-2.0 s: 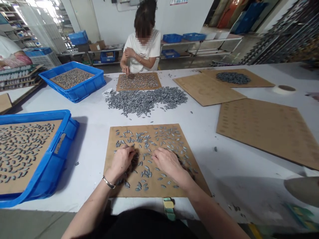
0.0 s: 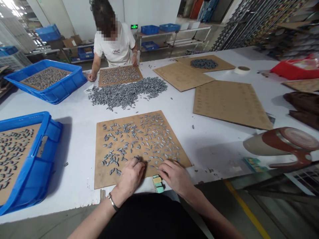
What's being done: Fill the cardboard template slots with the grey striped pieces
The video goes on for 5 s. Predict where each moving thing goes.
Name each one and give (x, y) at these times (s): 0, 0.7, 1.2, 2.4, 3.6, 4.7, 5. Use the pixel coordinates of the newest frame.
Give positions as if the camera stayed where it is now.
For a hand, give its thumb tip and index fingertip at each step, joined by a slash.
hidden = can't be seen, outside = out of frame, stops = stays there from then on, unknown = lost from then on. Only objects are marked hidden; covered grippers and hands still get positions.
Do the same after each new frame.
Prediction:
small bunch of grey striped pieces: (140, 159) (138, 151) (144, 151) (121, 151) (123, 151) (129, 155) (125, 158)
left hand: (143, 166)/(144, 167) (137, 156)/(138, 159) (142, 155)/(143, 160) (120, 154)/(121, 155) (124, 155)/(124, 158) (127, 158)/(128, 160) (125, 160)/(126, 163)
right hand: (161, 167)/(160, 173) (160, 167)/(158, 170) (167, 166)/(164, 169) (177, 155)/(174, 159) (173, 151)/(171, 155) (171, 161)/(171, 166) (168, 160)/(168, 164)

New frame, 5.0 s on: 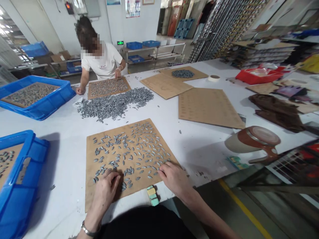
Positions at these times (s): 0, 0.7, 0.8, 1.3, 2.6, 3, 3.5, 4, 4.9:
small bunch of grey striped pieces: (118, 173) (114, 167) (114, 167) (125, 170) (120, 179) (119, 189) (123, 188) (120, 183) (133, 173)
left hand: (118, 175)/(120, 177) (115, 173)/(118, 175) (114, 172)/(118, 174) (123, 173)/(126, 175) (120, 182)/(121, 184) (118, 192)/(120, 190) (123, 193)/(124, 195) (119, 188)/(120, 188) (133, 178)/(135, 178)
right hand: (161, 169)/(162, 173) (150, 155)/(150, 160) (143, 154)/(143, 159) (134, 157)/(136, 158) (132, 168)/(133, 171) (132, 168)/(133, 171) (129, 183)/(132, 186) (144, 166)/(143, 169) (150, 177)/(148, 183)

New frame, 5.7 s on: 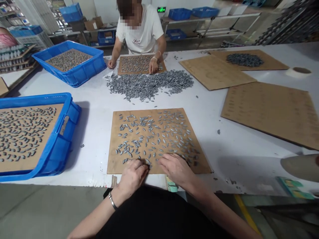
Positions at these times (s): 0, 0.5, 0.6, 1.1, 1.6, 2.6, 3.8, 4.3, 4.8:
small bunch of grey striped pieces: (147, 164) (144, 165) (145, 165) (150, 160) (144, 148) (145, 140) (146, 134) (148, 132) (141, 130)
left hand: (147, 169)/(148, 168) (145, 169)/(145, 171) (145, 170)/(146, 171) (152, 167)/(152, 167) (144, 151)/(142, 152) (143, 144)/(142, 145) (144, 137)/(145, 139) (146, 136)/(147, 138) (138, 133)/(140, 135)
right hand: (161, 162)/(162, 167) (151, 162)/(152, 166) (153, 161)/(154, 165) (158, 160)/(157, 164) (157, 145)/(157, 148) (157, 139)/(158, 143) (154, 135)/(154, 137) (160, 127)/(159, 130) (153, 135)/(154, 137)

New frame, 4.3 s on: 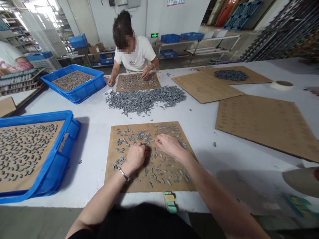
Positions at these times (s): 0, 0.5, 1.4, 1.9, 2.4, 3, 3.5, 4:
small bunch of grey striped pieces: (147, 147) (139, 145) (127, 157) (137, 169) (130, 165) (133, 168) (138, 172) (139, 169)
left hand: (145, 151)/(145, 152) (137, 148)/(138, 150) (126, 158)/(128, 160) (138, 174)/(135, 176) (128, 168)/(130, 172) (131, 171)/(132, 175) (137, 177)/(138, 181) (138, 174)/(140, 178)
right hand: (157, 141)/(157, 144) (151, 149)/(152, 151) (158, 147)/(158, 150) (151, 161)/(152, 165) (152, 181)/(152, 186) (148, 180)/(147, 184) (165, 167)/(164, 171) (161, 158)/(161, 162)

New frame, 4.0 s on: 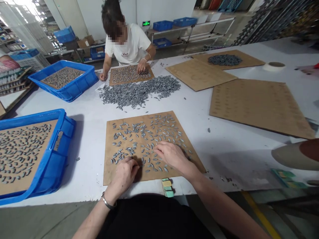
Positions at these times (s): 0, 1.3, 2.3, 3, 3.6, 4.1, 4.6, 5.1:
small bunch of grey striped pieces: (137, 161) (144, 137) (140, 137) (146, 135) (138, 131) (147, 136) (143, 133) (140, 126)
left hand: (136, 166)/(137, 169) (142, 140)/(144, 143) (138, 140)/(140, 142) (143, 139)/(145, 141) (136, 134)/(139, 136) (144, 139)/(146, 143) (141, 135)/(142, 139) (138, 128)/(139, 131)
right hand: (157, 148)/(157, 152) (183, 154)/(180, 158) (154, 138)/(154, 141) (157, 128)/(157, 131) (152, 130)/(154, 133) (160, 122)/(160, 125) (164, 128)/(163, 132) (155, 126)/(156, 129)

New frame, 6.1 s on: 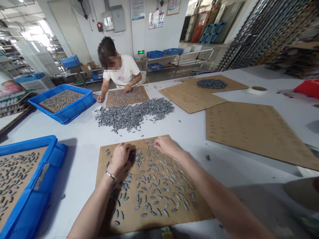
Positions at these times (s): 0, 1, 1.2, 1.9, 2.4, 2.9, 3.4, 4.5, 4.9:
small bunch of grey striped pieces: (130, 149) (125, 152) (127, 151) (126, 153) (126, 152) (129, 150) stops
left hand: (127, 149)/(130, 150) (121, 153)/(123, 155) (125, 154)/(127, 155) (123, 154)/(126, 156) (124, 154)/(127, 156) (128, 151)/(129, 153) stops
right hand: (156, 145)/(155, 147) (157, 145)/(156, 146) (151, 142)/(150, 144) (151, 140)/(151, 141) (145, 145)/(145, 147) (141, 143)/(142, 145) (141, 144)/(139, 145) (139, 144)/(137, 145) (144, 145)/(143, 146)

